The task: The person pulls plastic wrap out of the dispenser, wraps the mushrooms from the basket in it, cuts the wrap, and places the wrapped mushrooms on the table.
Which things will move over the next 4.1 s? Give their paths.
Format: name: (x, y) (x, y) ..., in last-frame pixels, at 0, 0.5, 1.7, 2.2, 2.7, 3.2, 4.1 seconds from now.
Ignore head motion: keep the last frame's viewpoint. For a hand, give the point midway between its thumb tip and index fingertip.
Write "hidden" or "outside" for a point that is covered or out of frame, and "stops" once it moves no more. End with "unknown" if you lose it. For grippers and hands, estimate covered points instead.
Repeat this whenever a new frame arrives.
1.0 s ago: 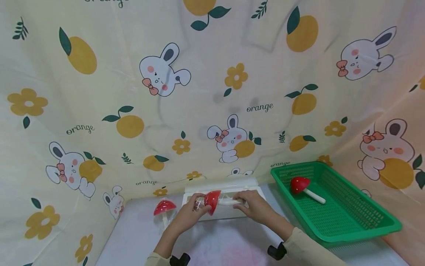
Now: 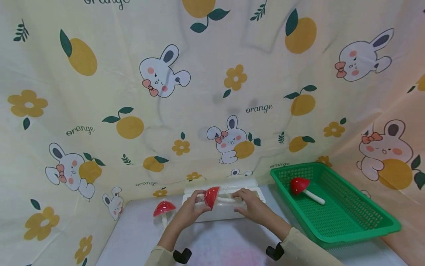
red-capped toy mushroom: (216, 198) (215, 193) (215, 183) (215, 179) (215, 176) (215, 173) (213, 182)
clear plastic wrap sheet: (226, 200) (226, 196) (226, 191) (226, 188) (227, 185) (227, 183) (224, 187)
left hand: (212, 199) (212, 194) (211, 184) (212, 181) (211, 178) (211, 175) (208, 182)
right hand: (236, 203) (237, 197) (239, 186) (239, 181) (239, 178) (239, 175) (237, 182)

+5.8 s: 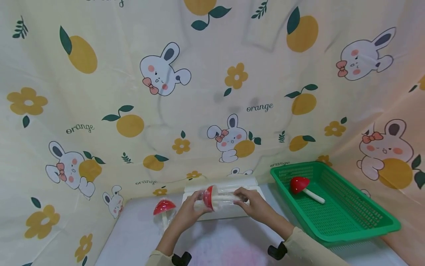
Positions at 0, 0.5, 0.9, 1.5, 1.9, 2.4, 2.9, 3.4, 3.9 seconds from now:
red-capped toy mushroom: (214, 198) (214, 190) (213, 186) (213, 185) (214, 202) (215, 221) (217, 228) (219, 230) (221, 231)
clear plastic wrap sheet: (224, 199) (225, 195) (226, 192) (224, 191) (226, 201) (226, 212) (228, 222) (228, 224) (228, 225)
left hand: (213, 199) (212, 191) (212, 187) (212, 187) (212, 204) (213, 221) (215, 228) (215, 232) (208, 226)
right hand: (237, 200) (237, 193) (237, 188) (238, 187) (239, 203) (241, 220) (242, 227) stops

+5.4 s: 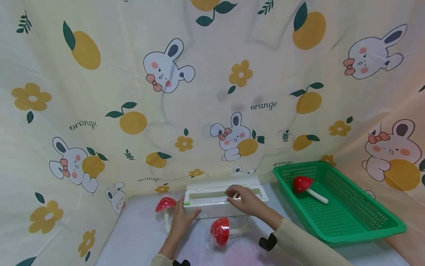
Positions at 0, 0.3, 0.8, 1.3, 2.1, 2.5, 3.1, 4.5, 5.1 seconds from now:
green slide cutter: (187, 203) (187, 203) (187, 203) (187, 203) (187, 203) (187, 204) (186, 204) (196, 203) (224, 202)
right hand: (230, 197) (220, 194) (208, 195) (200, 200) (194, 203) (193, 203) (193, 204) (201, 203) (229, 202)

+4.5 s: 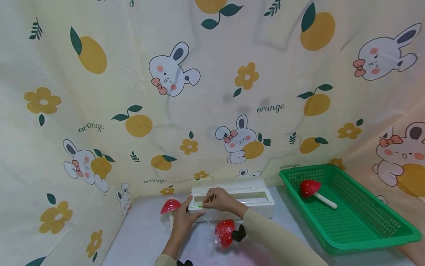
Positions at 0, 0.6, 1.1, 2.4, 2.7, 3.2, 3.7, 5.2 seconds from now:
red-capped toy mushroom: (226, 233) (226, 233) (226, 233) (226, 233) (226, 233) (226, 233) (226, 233) (232, 243)
clear plastic wrap sheet: (217, 228) (217, 228) (217, 228) (217, 228) (217, 228) (235, 227) (235, 227) (239, 239)
green slide cutter: (201, 206) (230, 205) (247, 204) (269, 201) stops
left hand: (201, 204) (201, 204) (202, 204) (201, 203) (202, 204) (206, 210) (207, 213) (221, 243)
right hand: (207, 205) (234, 205) (252, 204) (277, 203) (271, 203) (267, 206) (270, 212) (253, 237)

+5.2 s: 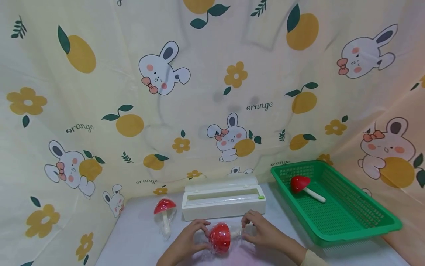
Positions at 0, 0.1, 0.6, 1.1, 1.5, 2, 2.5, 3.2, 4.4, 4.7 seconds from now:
red-capped toy mushroom: (222, 236) (222, 236) (222, 235) (221, 232) (218, 226) (216, 231) (216, 232) (215, 229) (217, 229) (219, 226)
clear plastic wrap sheet: (231, 235) (230, 235) (230, 234) (228, 232) (225, 226) (222, 236) (222, 238) (223, 232) stops
left hand: (215, 240) (215, 237) (214, 232) (213, 229) (208, 220) (208, 223) (209, 222) (210, 217) (209, 220) (211, 215)
right hand: (245, 232) (241, 231) (237, 234) (238, 232) (235, 223) (234, 234) (232, 243) (236, 232) stops

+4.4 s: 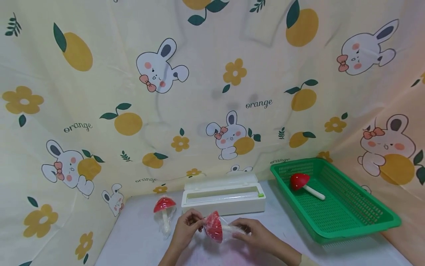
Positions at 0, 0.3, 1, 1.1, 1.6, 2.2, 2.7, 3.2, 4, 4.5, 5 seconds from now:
red-capped toy mushroom: (216, 227) (219, 225) (218, 225) (218, 226) (215, 222) (215, 223) (215, 217) (211, 210) (196, 207) (171, 202) (147, 205)
clear plastic wrap sheet: (224, 228) (225, 228) (226, 228) (226, 228) (223, 223) (223, 224) (222, 220) (217, 215) (200, 214) (173, 211) (149, 215)
left hand: (208, 218) (211, 213) (210, 218) (210, 219) (205, 216) (206, 215) (207, 210) (206, 210) (191, 205) (168, 200) (144, 201)
right hand: (235, 231) (235, 231) (236, 228) (237, 229) (236, 221) (235, 226) (237, 223) (232, 218) (231, 220) (248, 204) (256, 193)

